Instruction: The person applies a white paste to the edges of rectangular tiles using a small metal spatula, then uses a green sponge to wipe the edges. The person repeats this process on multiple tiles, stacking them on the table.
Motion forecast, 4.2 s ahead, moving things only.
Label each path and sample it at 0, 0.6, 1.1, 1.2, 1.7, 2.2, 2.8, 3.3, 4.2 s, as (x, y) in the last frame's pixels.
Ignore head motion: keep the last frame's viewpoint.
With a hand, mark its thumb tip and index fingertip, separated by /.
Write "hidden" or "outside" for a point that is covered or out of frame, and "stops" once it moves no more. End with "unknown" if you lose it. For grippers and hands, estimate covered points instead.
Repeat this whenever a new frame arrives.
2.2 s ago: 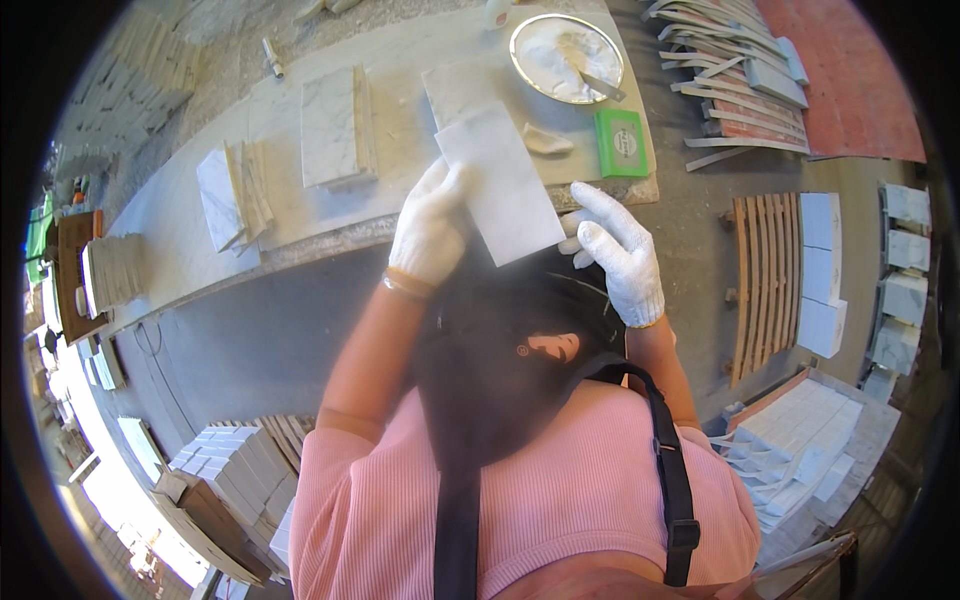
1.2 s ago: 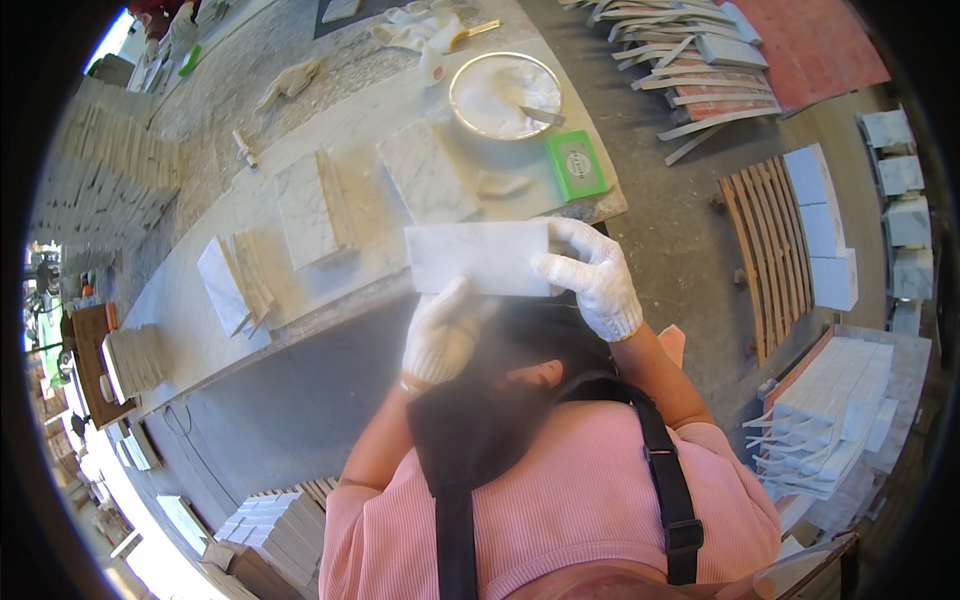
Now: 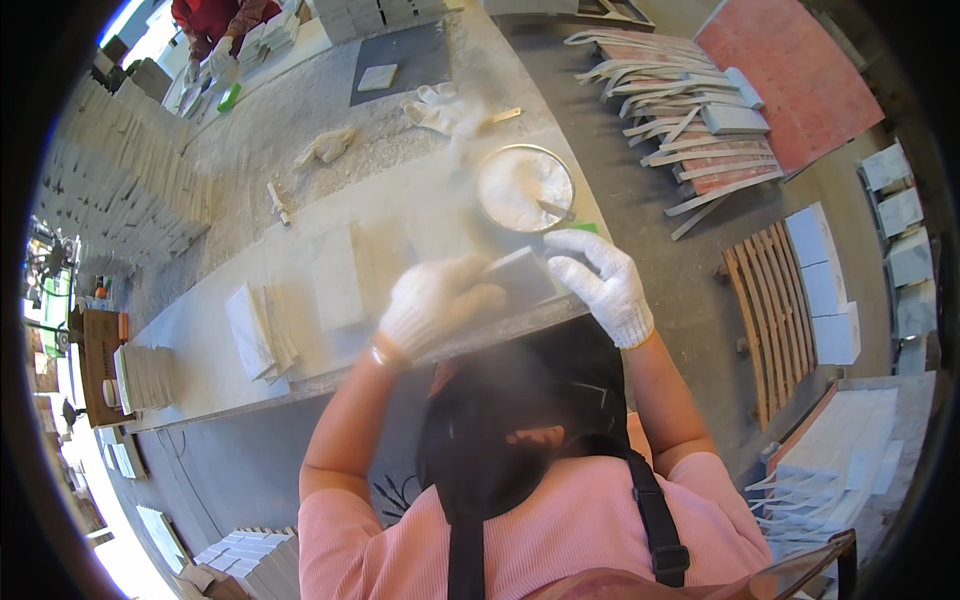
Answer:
white rectangular marble tile: (498, 288) (501, 248) (502, 242) (502, 240) (504, 220) (503, 217) (492, 233) stops
small metal spatula blade: (555, 208) (563, 191) (558, 192) (556, 191) (556, 172) (552, 170) (552, 183) (552, 180) (538, 180)
left hand: (496, 297)/(484, 274) (501, 237)/(491, 226) (502, 229)/(490, 227) (502, 226)/(490, 222) (501, 210)/(489, 210) (499, 210)/(490, 205) (490, 215)/(483, 217) stops
right hand: (555, 265)/(554, 235) (582, 195)/(576, 185) (575, 191)/(569, 184) (573, 189)/(567, 182) (585, 176)/(579, 166) (587, 179)/(580, 165) (574, 187)/(569, 179) (573, 184)/(566, 175) (568, 185)/(561, 172)

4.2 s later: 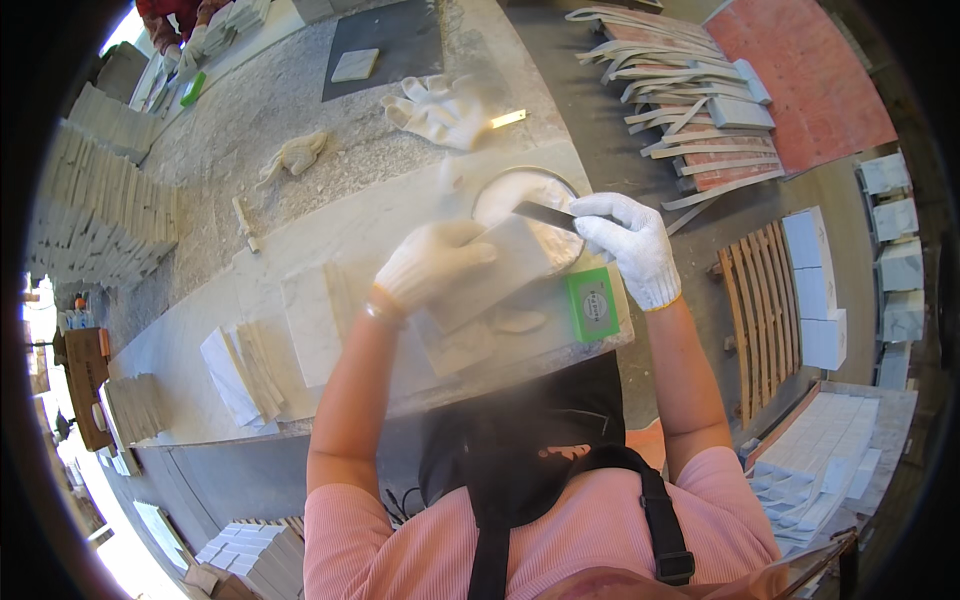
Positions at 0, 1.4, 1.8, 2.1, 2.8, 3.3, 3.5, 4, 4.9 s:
small metal spatula blade: (547, 216) (568, 210) stops
small translucent glue bottle: (449, 175) (455, 164) (553, 174) (569, 214) (566, 216) (566, 216) (566, 216) (538, 161) (442, 172)
right hand: (583, 224)/(574, 206) (464, 186)/(450, 164) (557, 195)/(547, 167) (575, 230)/(571, 201) (571, 233)/(569, 206) (572, 235)/(566, 206) (572, 235)/(566, 204) (538, 182)/(535, 157) (561, 179)/(562, 160)

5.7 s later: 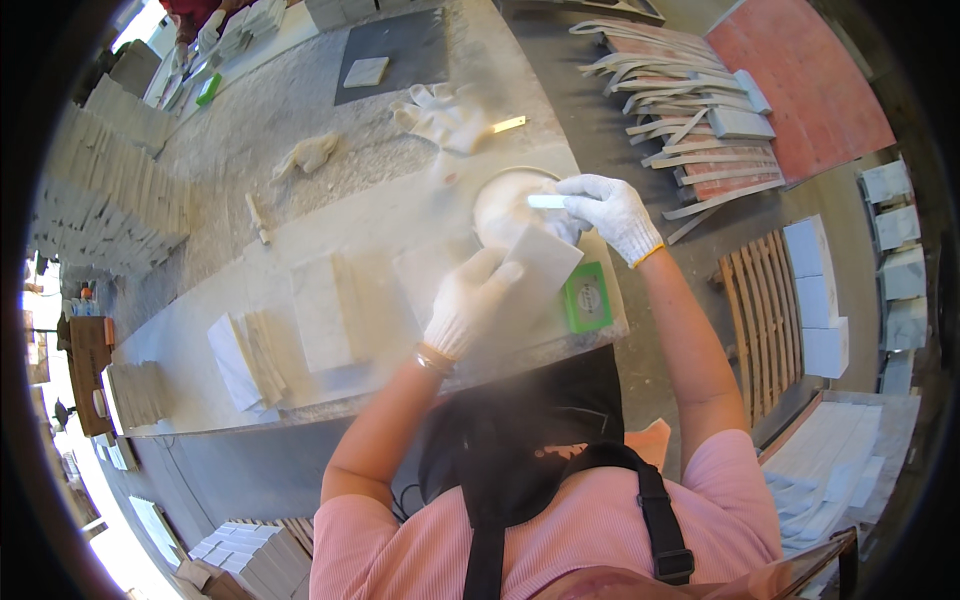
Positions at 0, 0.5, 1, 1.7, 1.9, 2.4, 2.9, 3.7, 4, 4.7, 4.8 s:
small translucent glue bottle: (444, 171) (444, 171) (444, 171) (444, 171) (444, 171) (444, 171) (452, 170) (575, 218) stops
right hand: (562, 203)/(558, 195) (586, 200)/(571, 192) (584, 209)/(571, 195) (587, 205)/(575, 191) (583, 213)/(569, 198) (574, 193)/(566, 185) (466, 183)/(451, 158) (580, 230)/(574, 204) (577, 240)/(573, 215) stops

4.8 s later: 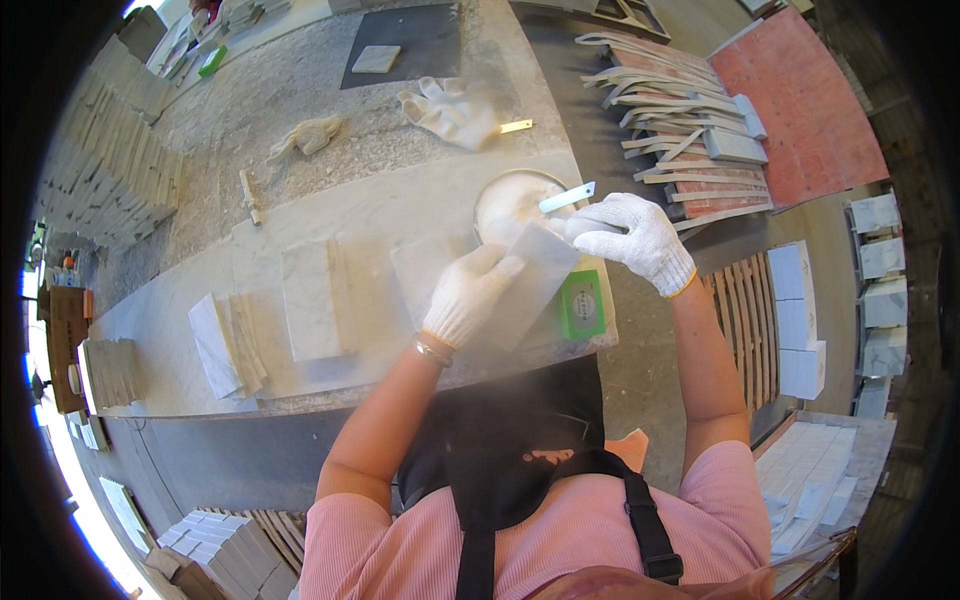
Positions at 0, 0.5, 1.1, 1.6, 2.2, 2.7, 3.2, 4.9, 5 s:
white rectangular marble tile: (525, 283) (525, 283) (526, 282) (525, 285) (519, 277) (503, 290) (506, 288) (462, 313) (461, 312)
small metal spatula blade: (567, 196) (567, 196) (567, 196) (567, 196) (577, 213) (607, 254) (595, 254) (568, 366) (562, 365)
small translucent glue bottle: (582, 226) (584, 226) (525, 152) (477, 156) (472, 167) stops
left hand: (516, 264)/(509, 262) (516, 264)/(511, 262) (516, 264)/(510, 269) (517, 269)/(513, 270) (507, 263)/(529, 272) (498, 265)/(504, 275) (498, 263)/(506, 274) (453, 296)/(443, 262) (455, 297)/(445, 262)
right hand: (581, 248)/(576, 219) (582, 247)/(579, 220) (523, 165)/(521, 146) (493, 168)/(476, 153) (559, 208)/(555, 196) (562, 222)/(558, 214) (566, 228)/(560, 212) (573, 326)/(571, 317) (569, 324)/(567, 315)

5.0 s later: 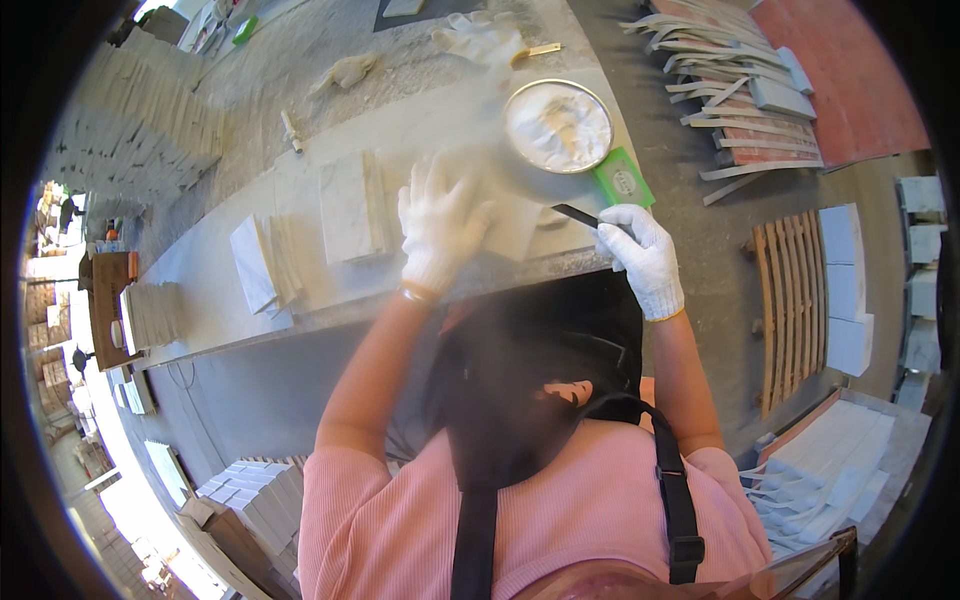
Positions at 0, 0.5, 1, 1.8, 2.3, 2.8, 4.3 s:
white rectangular marble tile: (495, 216) (500, 223) (500, 226) (500, 223) (499, 221) (497, 213) (471, 206)
small metal spatula blade: (578, 216) (522, 217) (528, 219) (521, 222) (520, 222) (516, 271) (482, 236)
left hand: (488, 201)/(478, 168) (506, 191)/(511, 171) (506, 191)/(511, 172) (504, 188)/(510, 171) (503, 187)/(509, 170) (491, 213)/(511, 170) (453, 204)/(462, 185)
right hand: (606, 229)/(603, 221) (554, 225)/(545, 210) (561, 240)/(552, 216) (558, 231)/(542, 211) (549, 238)/(534, 218) (533, 276)/(528, 265) (529, 218)/(510, 206)

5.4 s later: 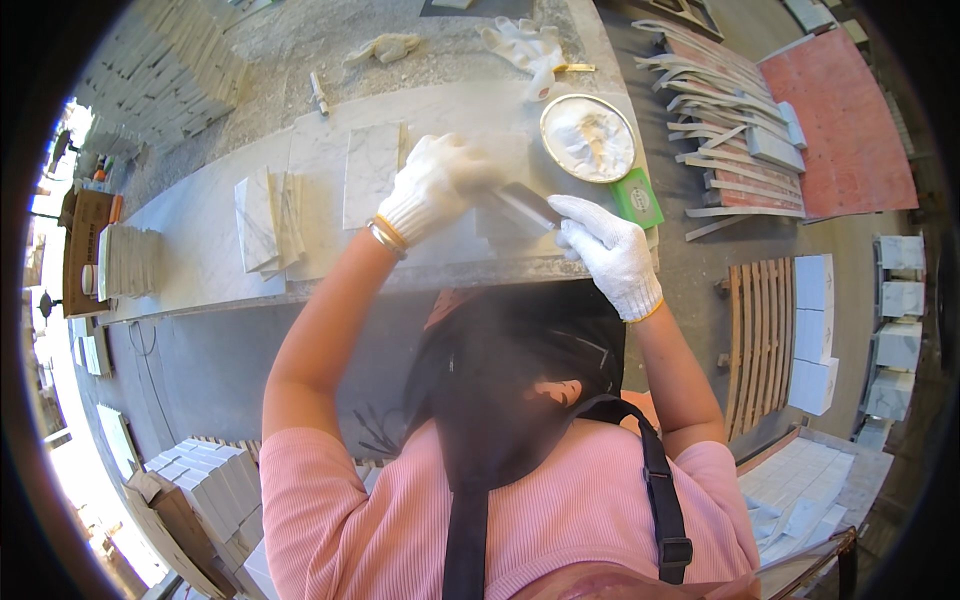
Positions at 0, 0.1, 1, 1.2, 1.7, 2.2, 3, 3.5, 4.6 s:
small metal spatula blade: (533, 202) (536, 203) (540, 198) (527, 203) (532, 206) (536, 192) (540, 196) (551, 200) (613, 212)
left hand: (482, 194)/(494, 181) (482, 196)/(493, 181) (485, 196)/(496, 183) (484, 197)/(494, 186) (486, 198)/(497, 186) (484, 191)/(499, 182) (485, 191)/(498, 183) (481, 189)/(495, 180) (496, 221)/(503, 206)
right hand: (565, 227)/(553, 200) (569, 229)/(556, 202) (577, 220)/(564, 195) (566, 214)/(549, 196) (570, 224)/(554, 200) (562, 223)/(558, 198) (562, 226)/(559, 200) (572, 232)/(571, 205) (626, 243)/(621, 223)

